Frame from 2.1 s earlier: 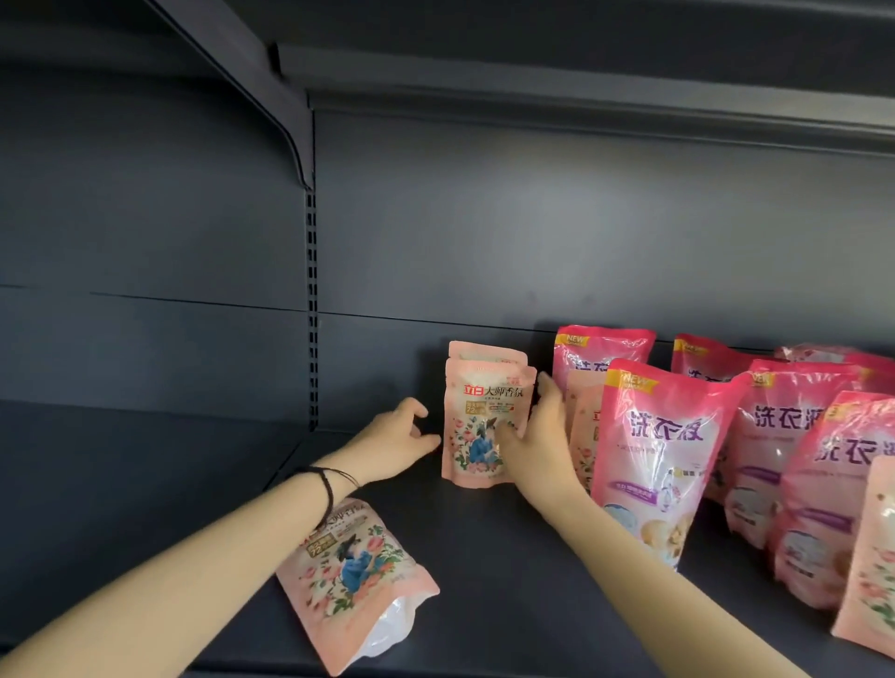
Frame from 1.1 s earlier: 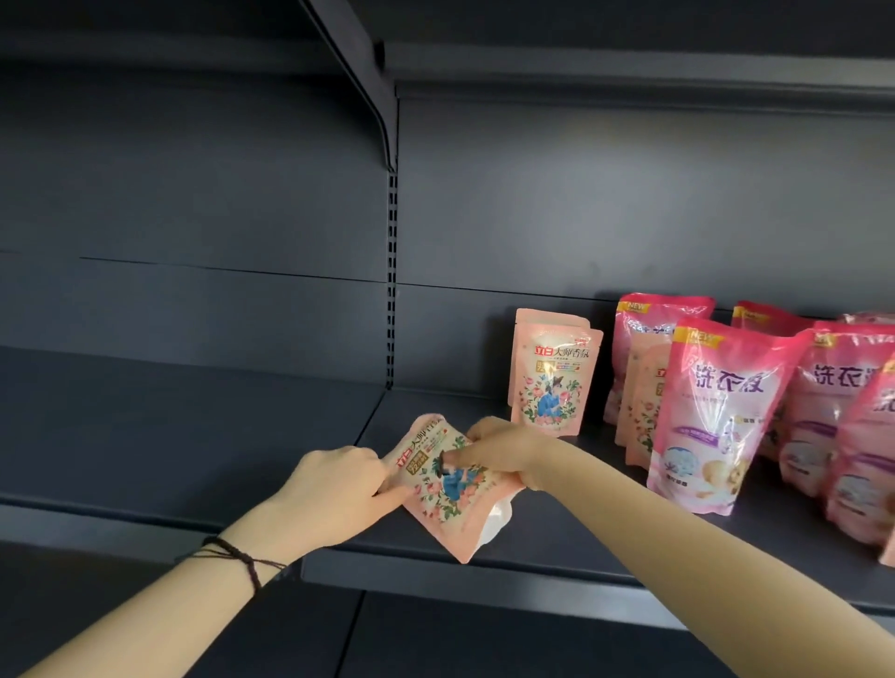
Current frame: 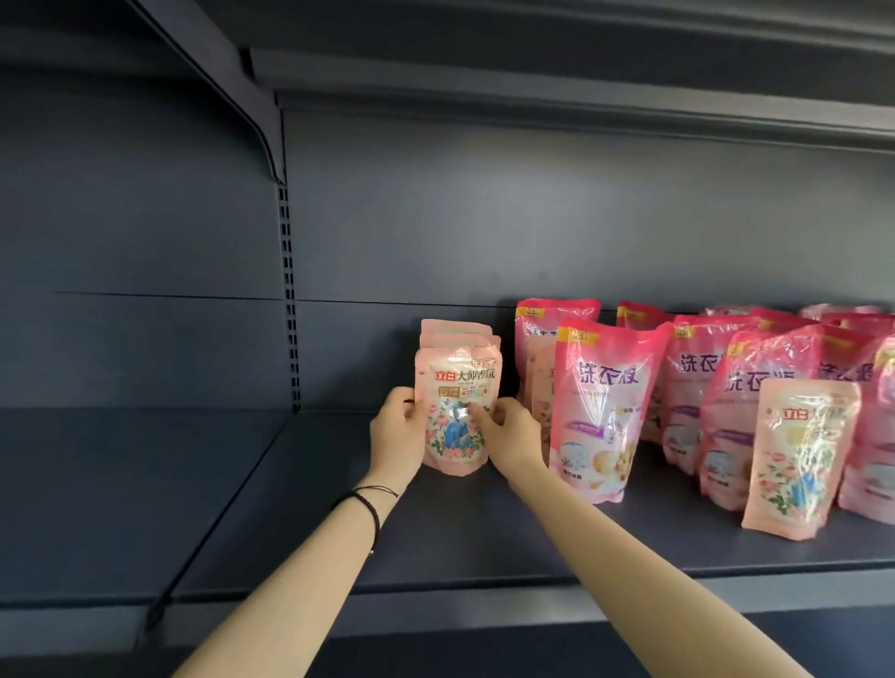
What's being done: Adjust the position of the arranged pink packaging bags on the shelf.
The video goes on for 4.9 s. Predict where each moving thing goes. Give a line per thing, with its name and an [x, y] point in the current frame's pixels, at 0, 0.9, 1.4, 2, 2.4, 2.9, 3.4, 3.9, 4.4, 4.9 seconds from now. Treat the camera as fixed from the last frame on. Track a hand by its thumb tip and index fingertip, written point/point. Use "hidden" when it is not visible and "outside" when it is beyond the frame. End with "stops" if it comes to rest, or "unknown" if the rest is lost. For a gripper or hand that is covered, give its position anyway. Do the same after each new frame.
left hand: [424, 397]/[424, 402] [664, 631]/[610, 558] outside outside outside outside outside outside outside outside
right hand: [472, 407]/[484, 417] [740, 633]/[741, 568] outside outside outside outside outside outside outside outside

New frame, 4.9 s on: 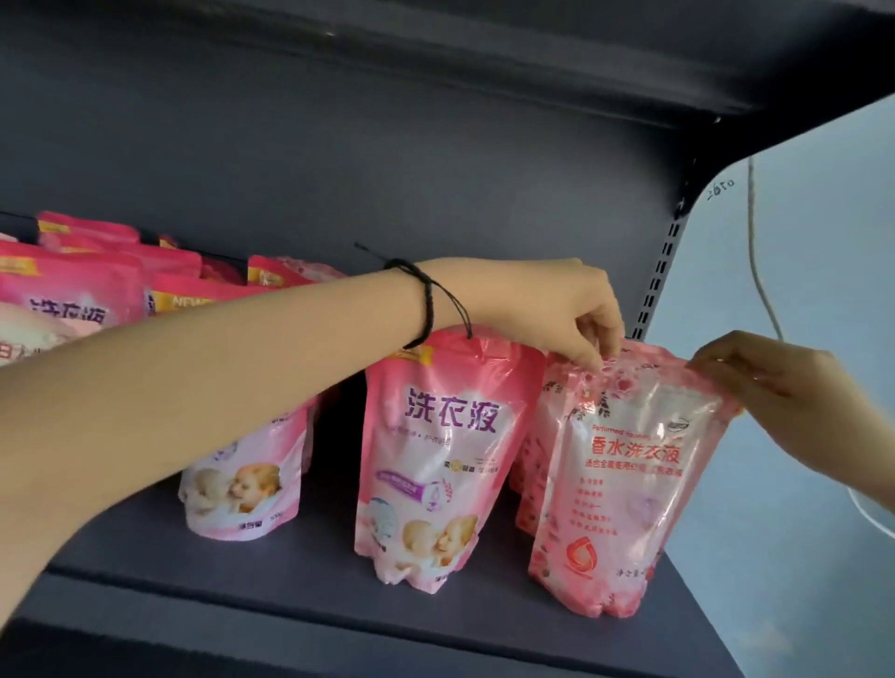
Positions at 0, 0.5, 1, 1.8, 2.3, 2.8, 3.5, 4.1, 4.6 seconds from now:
hot pink baby detergent pouch: [441, 459] [441, 459] [438, 457] [267, 413] [208, 434] [231, 432] [253, 414] [243, 419] [243, 419]
pale pink floral detergent pouch: hidden hidden hidden hidden hidden [289, 264] [289, 264] [289, 264] [328, 280]
left hand: [599, 363]/[606, 359] [497, 309]/[504, 313] [425, 355]/[408, 348] [210, 261]/[209, 273] [151, 275]/[151, 293] [158, 572]/[126, 416] [161, 496]/[173, 379] [216, 232]/[239, 224] [303, 258]/[314, 251]
right hand: [701, 368]/[689, 380] [709, 374]/[689, 377] [505, 360]/[522, 363] [342, 290]/[320, 304] [194, 351]/[297, 296] [104, 530]/[176, 401] [206, 483]/[214, 382] [320, 255]/[334, 248] [343, 276]/[363, 278]

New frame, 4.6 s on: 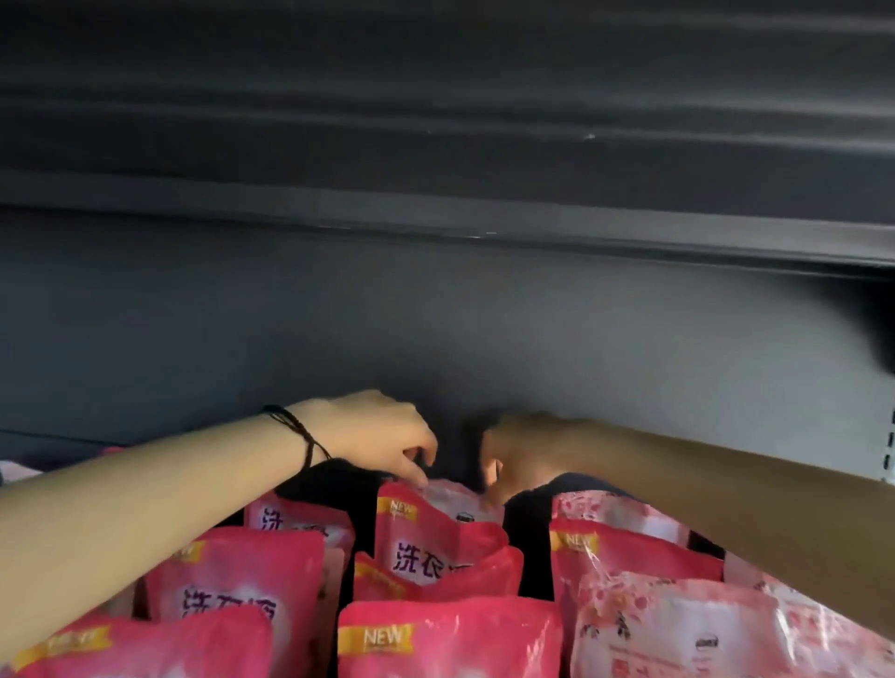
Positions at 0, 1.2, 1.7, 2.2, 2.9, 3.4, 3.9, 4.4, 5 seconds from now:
pale pink floral detergent pouch: [459, 502] [576, 351] [789, 605] outside outside outside outside stops
left hand: [432, 483]/[435, 461] [547, 168]/[517, 195] [719, 290]/[706, 345] outside outside outside outside [654, 534]/[619, 495] [600, 536]/[568, 521]
right hand: [485, 501]/[503, 493] [627, 246]/[600, 262] outside/[863, 460] outside outside outside outside [785, 556]/[766, 527] [687, 542]/[694, 547]

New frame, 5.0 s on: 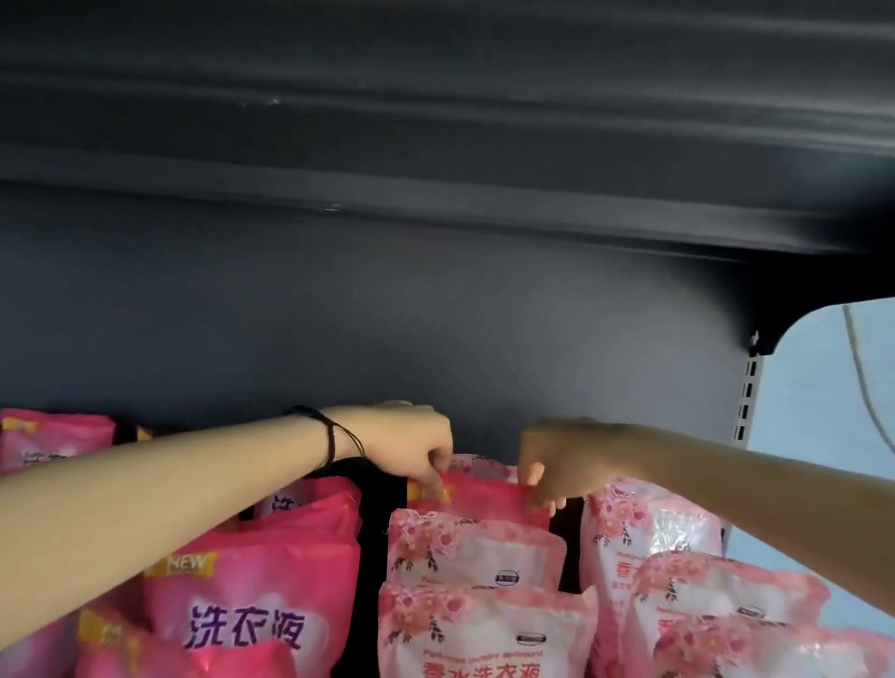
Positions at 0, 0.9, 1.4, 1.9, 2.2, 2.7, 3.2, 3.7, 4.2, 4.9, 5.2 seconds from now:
hot pink baby detergent pouch: [478, 500] [345, 305] [142, 598] outside outside outside outside outside outside outside outside
left hand: [452, 494]/[423, 480] [275, 200]/[290, 217] outside/[58, 488] outside outside outside outside outside outside outside outside
right hand: [526, 499]/[537, 505] [421, 145]/[408, 148] [170, 445]/[226, 494] outside outside outside/[301, 673] outside outside outside outside outside

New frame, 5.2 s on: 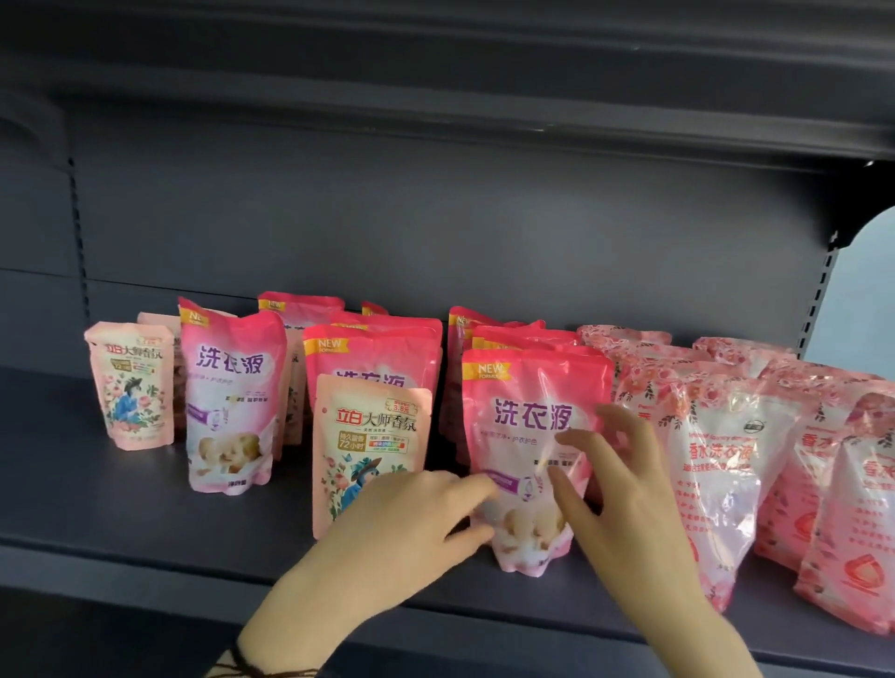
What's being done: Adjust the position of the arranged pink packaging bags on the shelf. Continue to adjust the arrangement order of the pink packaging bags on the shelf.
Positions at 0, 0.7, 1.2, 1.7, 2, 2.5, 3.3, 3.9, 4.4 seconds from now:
small peach detergent pouch: [368, 450] [358, 463] [250, 378] [62, 370] [63, 396] [83, 405] [94, 407] stops
hot pink baby detergent pouch: [231, 397] [231, 397] [231, 397] [231, 397] [231, 397] [231, 397] [231, 397] [240, 404] [244, 328]
left hand: [500, 520]/[510, 481] [345, 396]/[348, 381] [219, 290]/[214, 297] outside/[29, 300] [10, 313]/[32, 330] [38, 378]/[44, 369] [68, 317]/[116, 302] [210, 316]/[205, 318] [185, 184]/[176, 206]
right hand: [552, 480]/[556, 450] [401, 380]/[408, 374] [303, 297]/[300, 316] [102, 337]/[93, 340] [111, 369]/[101, 378] [111, 400]/[100, 389] [145, 332]/[158, 323] [267, 326]/[272, 311] [266, 213]/[256, 235]

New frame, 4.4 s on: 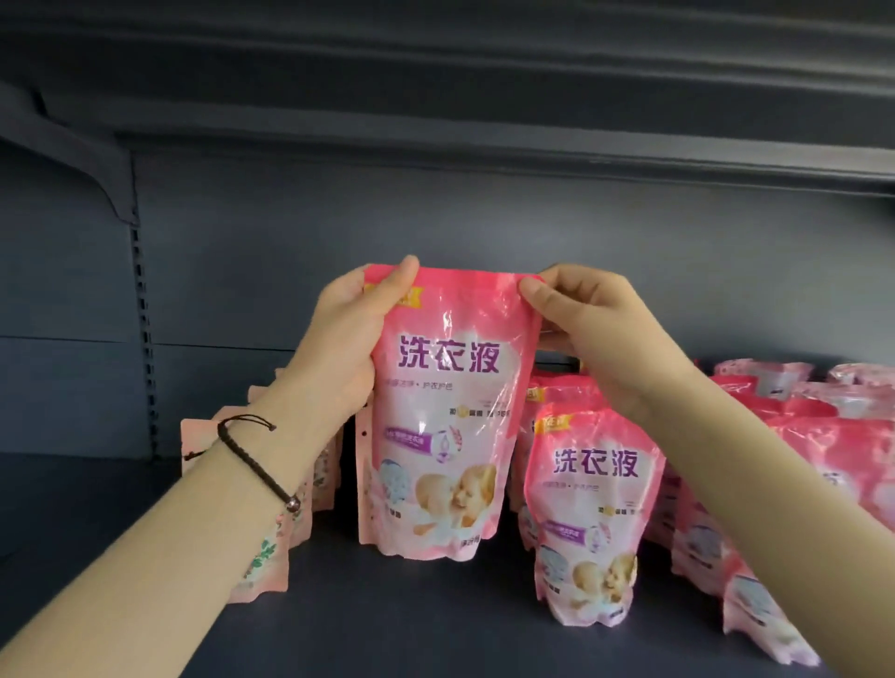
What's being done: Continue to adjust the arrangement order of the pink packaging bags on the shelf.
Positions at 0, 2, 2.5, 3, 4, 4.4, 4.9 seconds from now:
hot pink baby detergent pouch: [446, 410] [662, 546] stops
small peach detergent pouch: hidden hidden hidden hidden hidden [537, 398] [549, 378]

